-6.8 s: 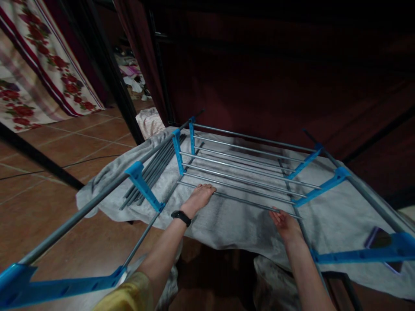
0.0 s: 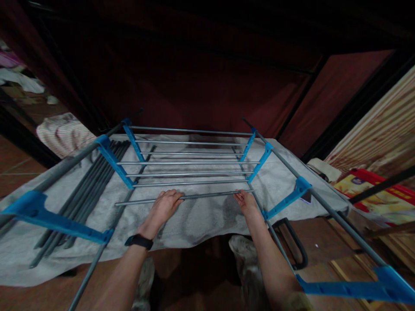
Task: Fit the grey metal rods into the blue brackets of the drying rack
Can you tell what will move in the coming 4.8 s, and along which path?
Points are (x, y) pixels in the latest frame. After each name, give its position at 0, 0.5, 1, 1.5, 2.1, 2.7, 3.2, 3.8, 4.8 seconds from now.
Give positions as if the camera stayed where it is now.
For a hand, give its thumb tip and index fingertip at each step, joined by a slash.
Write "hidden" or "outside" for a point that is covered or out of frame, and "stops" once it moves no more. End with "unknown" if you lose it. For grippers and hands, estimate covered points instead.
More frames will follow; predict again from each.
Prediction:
grey metal rod: (189, 197) (191, 196) (195, 197) (193, 177) (106, 125) (166, 168) (198, 189) (204, 194) (202, 194)
left hand: (182, 200)/(183, 198) (184, 200)/(185, 198) (182, 201)/(185, 200) (178, 186)/(180, 185) (169, 171)/(172, 170) (199, 181)/(199, 181) (185, 183)/(186, 187) (176, 196)/(175, 196) (164, 198)/(162, 200)
right hand: (240, 191)/(243, 191) (239, 192)/(242, 192) (236, 192)/(239, 190) (231, 187)/(229, 184) (221, 192)/(220, 189) (226, 194)/(229, 190) (250, 195)/(250, 191) (246, 191)/(247, 189) (240, 191)/(241, 190)

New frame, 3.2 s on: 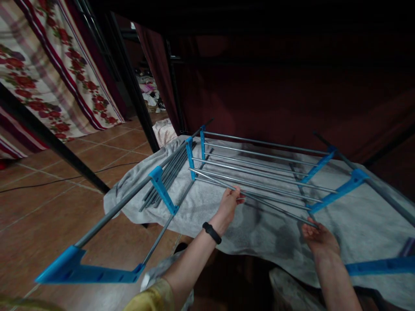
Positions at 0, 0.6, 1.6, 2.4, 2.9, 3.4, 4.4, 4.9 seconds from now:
grey metal rod: (248, 196) (252, 204) (251, 204) (249, 207) stops
left hand: (241, 187)/(240, 191) (226, 196)/(226, 196) (216, 194)/(215, 195) (219, 199)/(218, 199) (223, 206)/(230, 204) (222, 203)/(227, 206) (221, 200)/(225, 202) (221, 200)/(226, 201)
right hand: (312, 226)/(313, 221) (306, 219)/(308, 217) (297, 216)/(300, 215) unknown

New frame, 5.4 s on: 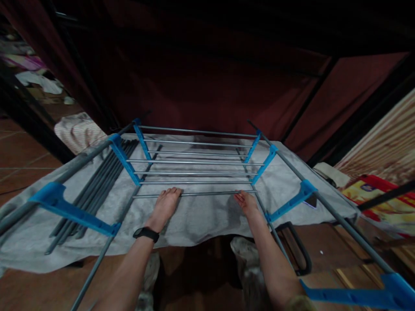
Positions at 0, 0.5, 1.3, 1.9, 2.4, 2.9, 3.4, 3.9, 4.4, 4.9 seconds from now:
grey metal rod: (198, 194) (196, 195) (204, 197) (207, 198) (208, 197) (207, 198) (207, 198) (208, 198) (209, 192) (211, 154)
left hand: (172, 198)/(181, 195) (172, 198)/(180, 196) (178, 201)/(185, 200) (185, 201)/(188, 202) (188, 203)/(196, 198) (190, 202)/(194, 201) (193, 203)/(198, 195) (191, 203)/(195, 202) (195, 197)/(196, 197) (184, 174)/(193, 168)
right hand: (240, 192)/(243, 191) (239, 194)/(241, 193) (241, 197)/(242, 193) (241, 198)/(242, 194) (244, 197)/(244, 194) (242, 197)/(242, 194) (242, 197)/(244, 194) (242, 197)/(244, 194) (241, 191)/(243, 187) (231, 194)/(232, 185)

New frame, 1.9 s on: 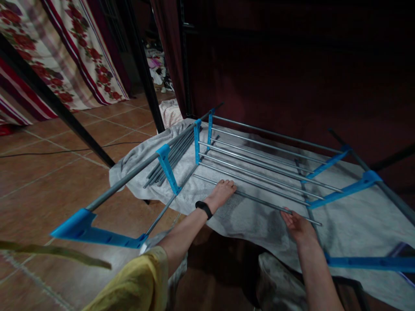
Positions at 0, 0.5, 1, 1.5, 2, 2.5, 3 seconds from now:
grey metal rod: (251, 197) (252, 197) (251, 198) (251, 198) (253, 198) (256, 193) (281, 156)
left hand: (231, 191)/(233, 193) (234, 194)/(241, 192) (236, 194)/(239, 194) (239, 196)/(245, 191) (236, 195)/(240, 196) (243, 192)/(243, 192) (247, 167)/(256, 164)
right hand: (290, 214)/(292, 210) (293, 215)/(296, 212) (291, 214)/(293, 211) (292, 215)/(295, 212) (292, 214)/(295, 212) (296, 207)/(299, 204) (283, 205)/(286, 197)

